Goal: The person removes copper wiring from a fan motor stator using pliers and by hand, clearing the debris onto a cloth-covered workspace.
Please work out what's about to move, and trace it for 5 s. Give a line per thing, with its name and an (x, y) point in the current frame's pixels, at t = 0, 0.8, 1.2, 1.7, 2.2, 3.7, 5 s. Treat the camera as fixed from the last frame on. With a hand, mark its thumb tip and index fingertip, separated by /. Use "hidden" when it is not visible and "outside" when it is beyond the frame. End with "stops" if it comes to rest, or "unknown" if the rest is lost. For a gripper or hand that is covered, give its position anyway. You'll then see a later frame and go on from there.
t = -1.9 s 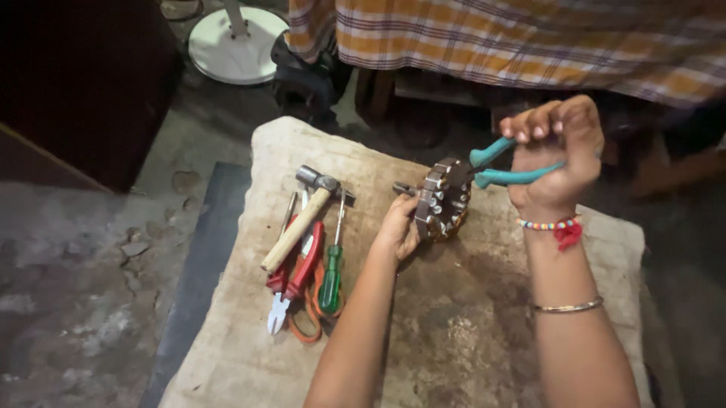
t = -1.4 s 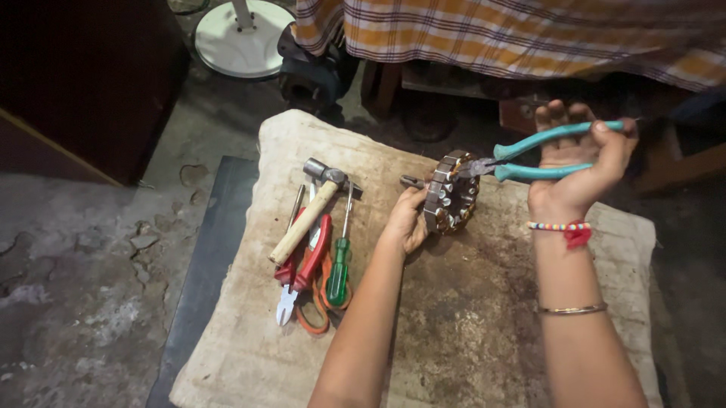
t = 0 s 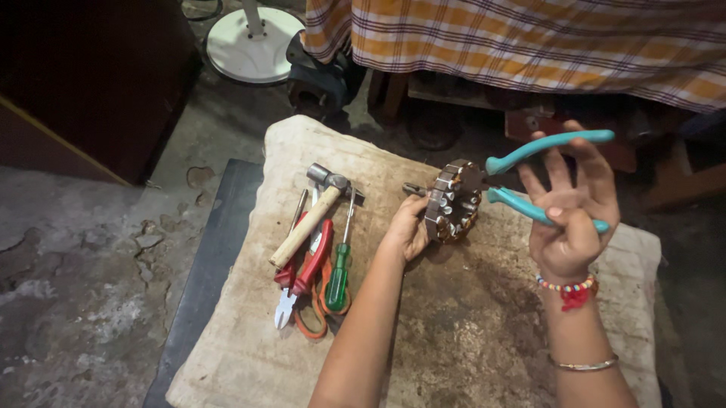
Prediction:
round motor stator with shaft: (454, 202) (454, 200) (452, 200) (454, 201) (456, 199) (483, 227) (471, 239)
teal-handled cutting pliers: (522, 178) (520, 178) (521, 172) (530, 180) (519, 186) (636, 242) (546, 265)
left hand: (429, 194)/(436, 191) (431, 193)/(437, 191) (429, 196)/(433, 193) (431, 193)/(439, 189) (431, 193)/(438, 190) (461, 216)/(454, 205) (480, 213)/(478, 222)
right hand: (554, 214)/(577, 146) (553, 168)/(589, 139) (600, 133)/(587, 141) (638, 158)/(614, 152) (543, 217)/(566, 149) outside/(716, 235) (578, 280)/(561, 207)

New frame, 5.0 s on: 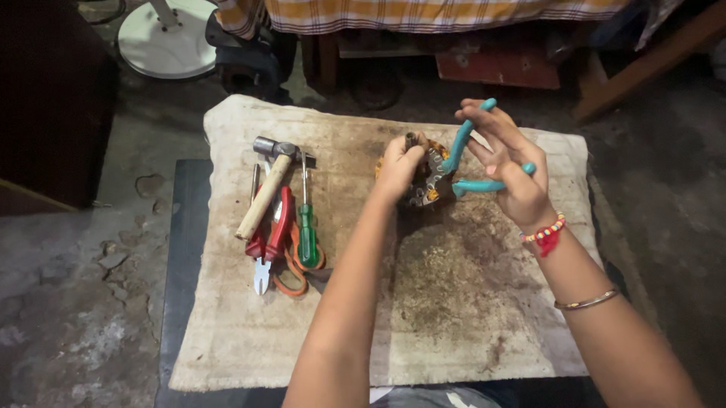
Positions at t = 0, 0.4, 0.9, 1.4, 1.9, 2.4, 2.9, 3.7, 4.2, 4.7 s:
teal-handled cutting pliers: (470, 167) (456, 159) (471, 149) (483, 150) (427, 136) (404, 127) (408, 125) (460, 133) (423, 151) (435, 151)
right hand: (496, 172)/(472, 113) (473, 124)/(494, 102) (520, 97)/(513, 107) (539, 117)/(549, 118) (482, 160)/(455, 103) (468, 148)/(427, 90) (426, 99)/(432, 98) (536, 88)/(550, 85) (471, 124)/(459, 134) (477, 151)/(464, 152)

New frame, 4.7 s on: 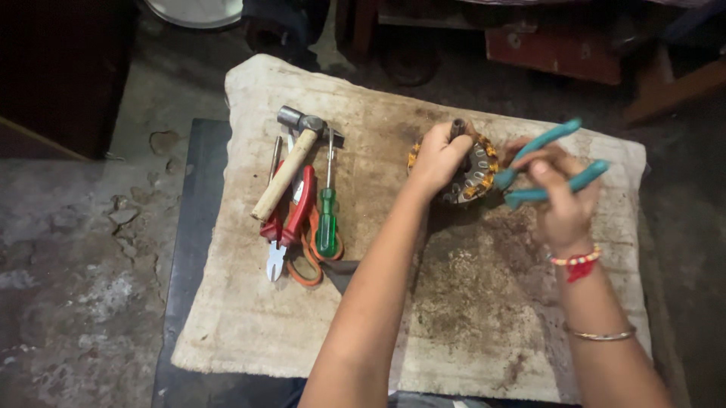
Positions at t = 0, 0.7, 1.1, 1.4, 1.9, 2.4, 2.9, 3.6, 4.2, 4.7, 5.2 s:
teal-handled cutting pliers: (528, 181) (522, 151) (500, 156) (486, 142) (512, 153) (564, 203) (541, 222) (541, 222) (541, 222) (541, 222) (524, 200)
left hand: (468, 139)/(470, 146) (466, 140)/(468, 147) (469, 140)/(469, 146) (468, 141)/(471, 145) (465, 141)/(469, 148) (464, 146)/(467, 143) (473, 199)/(466, 176) (477, 212)/(468, 202) (476, 217)/(468, 203) (473, 217)/(472, 206) (462, 141)/(454, 143)
right hand: (538, 164)/(521, 163) (534, 169)/(517, 100) (518, 173)/(498, 107) (483, 145)/(497, 116) (548, 94)/(532, 108) (568, 163)/(565, 149) (486, 204)/(481, 185) (494, 207)/(489, 193) (501, 212)/(493, 191) (501, 193)/(511, 169) (489, 208)/(507, 176)

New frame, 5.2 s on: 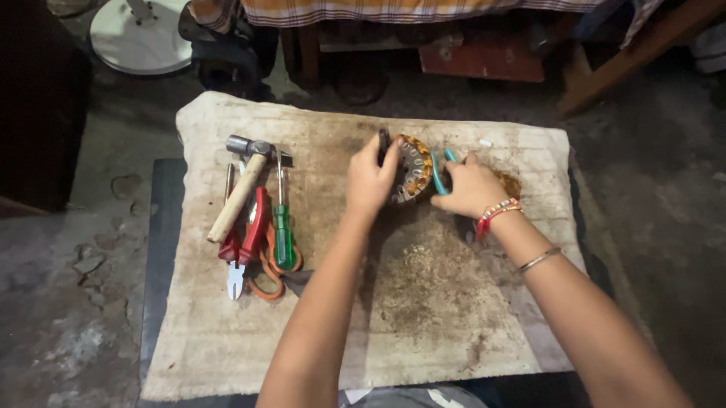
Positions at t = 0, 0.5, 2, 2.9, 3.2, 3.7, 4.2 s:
teal-handled cutting pliers: (454, 187) (453, 150) (464, 149) (432, 202) stops
right hand: (440, 203)/(453, 173) (482, 142)/(460, 107) (503, 82)/(491, 103) (423, 183)/(422, 172) (424, 177)/(430, 173) (434, 161)/(426, 150) (415, 186)/(429, 168)

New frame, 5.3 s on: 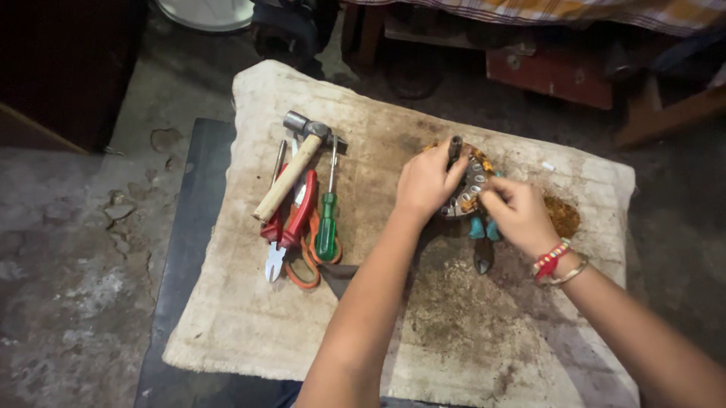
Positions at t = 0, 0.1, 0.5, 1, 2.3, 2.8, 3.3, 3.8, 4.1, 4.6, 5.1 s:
right hand: (488, 189)/(485, 197) (513, 171)/(503, 175) (574, 191)/(570, 187) (513, 210)/(516, 194) (617, 108)/(615, 112) (571, 202)/(590, 198) (479, 204)/(485, 197) (479, 195)/(480, 195) (487, 183)/(481, 198) (578, 207)/(574, 208) (512, 215)/(517, 192)

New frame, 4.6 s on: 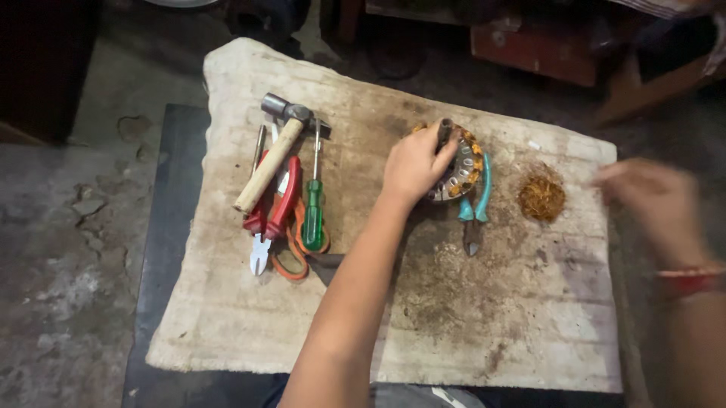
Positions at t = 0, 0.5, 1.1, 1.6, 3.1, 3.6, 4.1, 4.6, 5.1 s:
bunch of copper wire strands: hidden hidden hidden hidden hidden (458, 181) (643, 119) hidden hidden
right hand: (570, 190)/(566, 191) (505, 199)/(510, 175) (478, 189)/(478, 180) (477, 182)/(480, 172) (471, 196)/(456, 185) (475, 183)/(468, 174) (578, 151)/(571, 141) (598, 175)/(595, 160) (481, 194)/(459, 178)

